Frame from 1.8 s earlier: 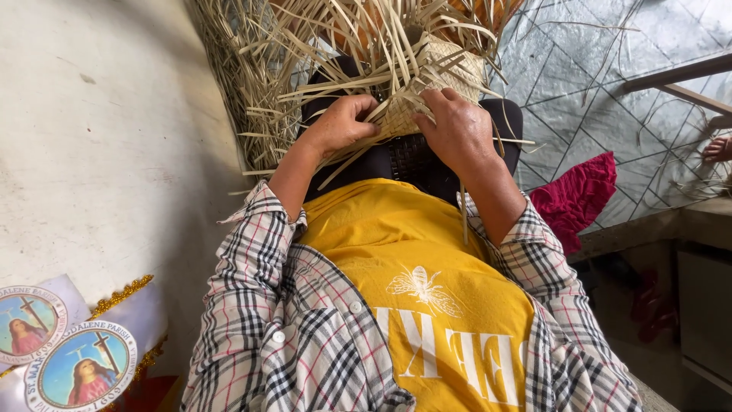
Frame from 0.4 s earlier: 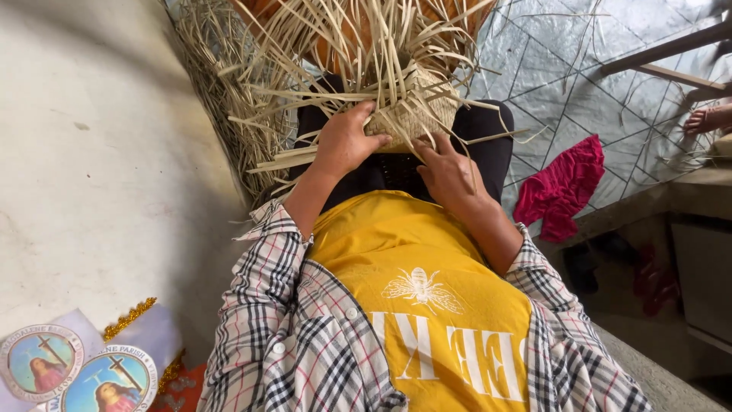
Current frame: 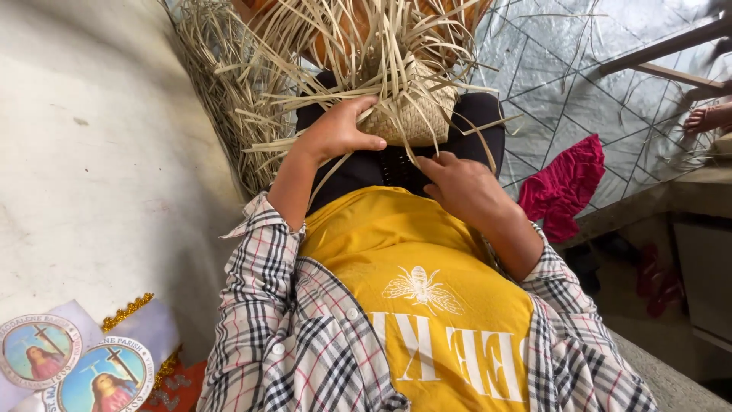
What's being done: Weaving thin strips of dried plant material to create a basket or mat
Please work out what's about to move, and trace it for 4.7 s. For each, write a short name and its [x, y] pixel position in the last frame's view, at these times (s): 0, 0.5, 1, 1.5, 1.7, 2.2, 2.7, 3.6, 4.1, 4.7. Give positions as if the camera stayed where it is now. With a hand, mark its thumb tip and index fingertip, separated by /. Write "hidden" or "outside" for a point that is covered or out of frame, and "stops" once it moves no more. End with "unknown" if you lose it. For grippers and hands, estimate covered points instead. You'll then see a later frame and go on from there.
partly woven straw basket: [409, 105] [404, 103] [405, 105] [417, 97] [423, 100] [424, 125] [427, 130] [418, 133] [390, 137] [182, 95]
left hand: [382, 146]/[375, 109] [388, 113]/[378, 111] [372, 100]/[384, 85] [388, 110]/[383, 120] [400, 109]/[394, 119] [394, 157]/[380, 141] [413, 162]/[405, 144] [405, 176]/[412, 171] [363, 184]/[370, 160] [167, 181]/[96, 171]
right hand: [431, 189]/[419, 160] [440, 153]/[435, 133] [431, 83]/[422, 79] [459, 71]/[456, 62] [472, 81]/[467, 73] [479, 124]/[478, 117] [475, 126]/[479, 130] [477, 110]/[476, 102] [480, 110]/[478, 100] [494, 112]/[492, 106]

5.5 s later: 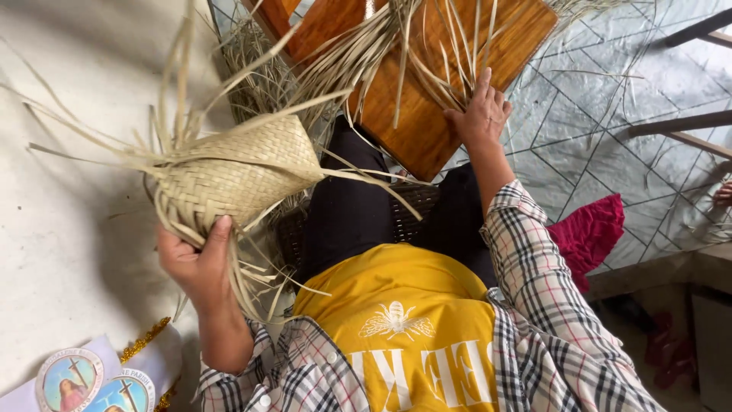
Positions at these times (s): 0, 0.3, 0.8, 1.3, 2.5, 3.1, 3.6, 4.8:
partly woven straw basket: [234, 172] [270, 174] [236, 136] [227, 74] hidden hidden hidden hidden
small bunch of folded straw strips: [452, 63] [444, 61] [488, 71] [475, 79] [458, 80] [451, 86] [465, 95] [443, 92]
left hand: [225, 217]/[185, 194] [261, 213]/[225, 196] [218, 175]/[169, 165] [237, 101]/[204, 93] [448, 122]/[442, 117] [442, 118]/[435, 110] [429, 129]/[425, 135] [436, 131]/[432, 116]
right hand: [447, 112]/[489, 70] [451, 117]/[461, 111] [475, 106]/[472, 93] [465, 129]/[465, 121] [443, 152]/[443, 129] [441, 153]/[439, 125] [450, 148]/[444, 122] [434, 160]/[434, 135]

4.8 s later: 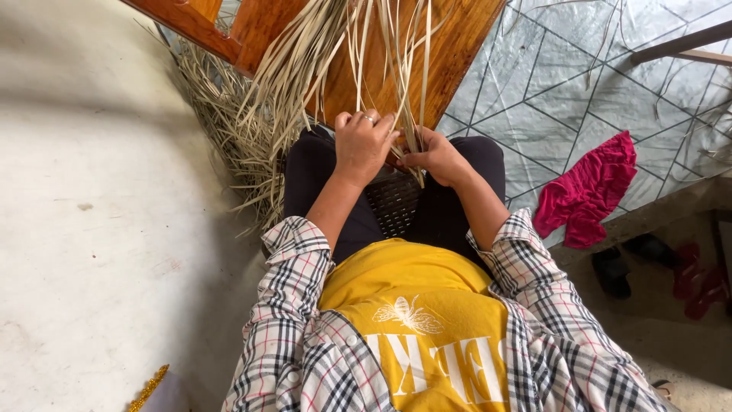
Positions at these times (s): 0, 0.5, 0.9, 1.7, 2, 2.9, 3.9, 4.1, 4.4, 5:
small bunch of folded straw strips: [403, 89] [408, 91] [391, 95] [390, 100] [393, 100] [395, 92] [397, 91] [397, 91] [398, 88] [381, 84]
left hand: [399, 132]/[392, 119] [377, 145]/[372, 143] [370, 163]/[370, 168] [395, 181]/[394, 182] [397, 182]/[392, 181] [376, 166]/[373, 168] [379, 176]/[375, 170] [384, 187]/[381, 166] [362, 140]/[335, 117] [399, 136]/[356, 123]
right hand: [404, 161]/[402, 135] [410, 153]/[398, 123] [398, 153]/[387, 125] [400, 133]/[378, 133] [406, 129]/[386, 127] [424, 141]/[419, 130] [435, 129]/[433, 128] [422, 127]/[426, 132] [422, 126]/[426, 135] [387, 171]/[398, 155]

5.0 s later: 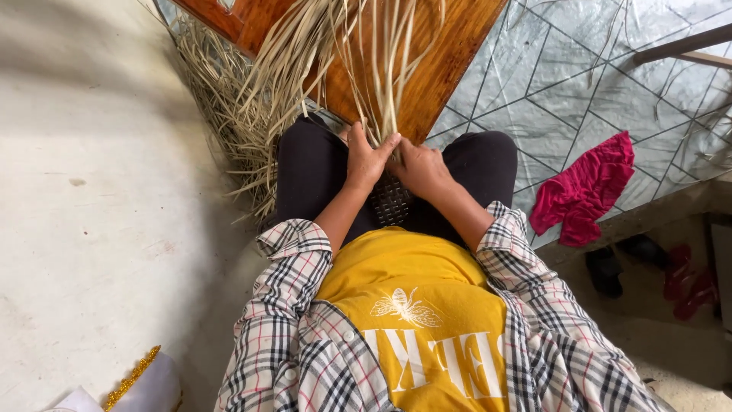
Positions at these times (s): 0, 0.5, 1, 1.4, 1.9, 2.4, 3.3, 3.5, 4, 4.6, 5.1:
small bunch of folded straw strips: [384, 80] [358, 97] [454, 118] [552, 34] [414, 37] [419, 30] outside outside outside [420, 15] [420, 15]
large tied bundle of straw strips: [295, 48] [295, 48] [295, 48] [295, 48] [295, 48] [295, 48] [295, 48] [295, 48] outside outside outside
loose scrap of straw strip: hidden hidden [341, 67] [341, 67] [341, 67] [341, 67] [253, 112] [190, 176] hidden hidden hidden
left hand: [401, 131]/[359, 119] [379, 136]/[374, 121] [425, 208]/[406, 182] [332, 310]/[317, 272] unknown
right hand: [388, 166]/[400, 151] [423, 169]/[411, 187] [415, 150]/[414, 138] [506, 29]/[511, 4] [402, 50]/[437, 15] [406, 53]/outside outside [435, 51]/outside [395, 66]/[413, 25] [401, 62]/[407, 30] [407, 68]/[417, 30]

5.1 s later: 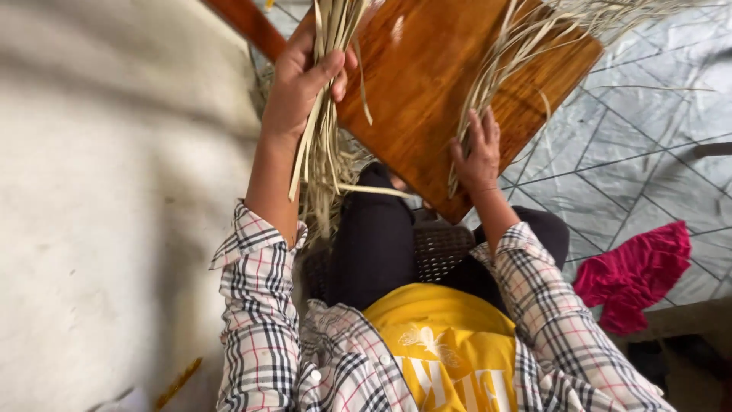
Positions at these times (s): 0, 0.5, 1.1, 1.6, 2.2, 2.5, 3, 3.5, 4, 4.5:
large tied bundle of straw strips: [328, 74] [284, 142] [296, 168] [301, 127] [381, 100] [387, 128] [410, 135] stops
long single straw strip: hidden hidden [306, 264] [424, 205] [486, 247] [560, 325] [466, 260] [399, 248] [393, 259] [386, 264]
left hand: [340, 54]/[347, 30] [295, 54]/[302, 54] [294, 102]/[288, 83] [331, 48]/[318, 9] [379, 75]/[367, 33] [399, 90]/[397, 46] [381, 320]/[404, 308] [373, 262]/[383, 254] [365, 267]/[372, 258] [382, 216]/[400, 211]
right hand: [456, 139]/[471, 108] [375, 200]/[371, 182] [313, 283]/[303, 246] [468, 252]/[449, 244] [531, 287]/[521, 290] outside [600, 192]/[597, 190] [429, 248]/[421, 239] [425, 253]/[420, 247] [397, 321]/[405, 317]

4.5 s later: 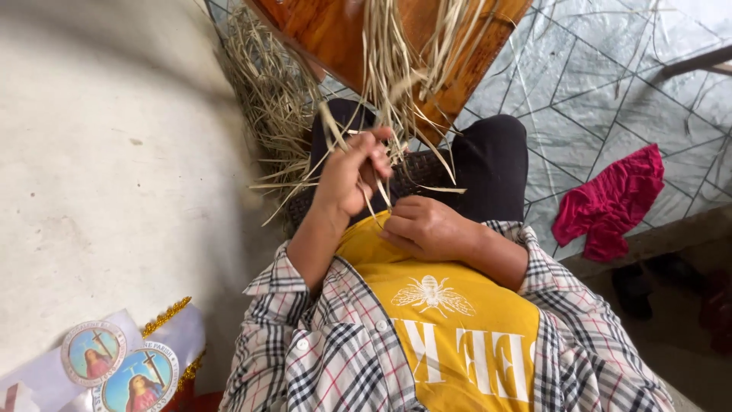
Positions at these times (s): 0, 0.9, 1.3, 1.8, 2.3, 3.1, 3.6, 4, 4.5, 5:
large tied bundle of straw strips: [387, 63] [387, 63] [387, 63] [387, 63] [387, 63] [370, 46] [348, 76] [339, 92] [328, 89] [329, 100]
long single straw strip: [372, 181] [340, 182] [356, 173] [351, 162] [505, 16] [519, 8] [504, 21] [500, 33] [488, 46] [488, 46]
left hand: [365, 135]/[384, 130] [260, 94]/[271, 79] [251, 87]/[238, 67] [211, 73]/[188, 56] outside [362, 63]/[367, 19] [346, 84]/[342, 40] [335, 92]/[336, 47] [326, 71]/[323, 32] [323, 66]/[321, 30]
right hand: [385, 232]/[393, 230] [477, 243]/[463, 241] [481, 223]/[482, 229] [490, 216]/[486, 212] [491, 101]/[494, 99] [474, 92]/[476, 93] [464, 91]/[466, 95] [481, 79]/[487, 92] [457, 98]/[465, 106] [397, 177]/[394, 170]

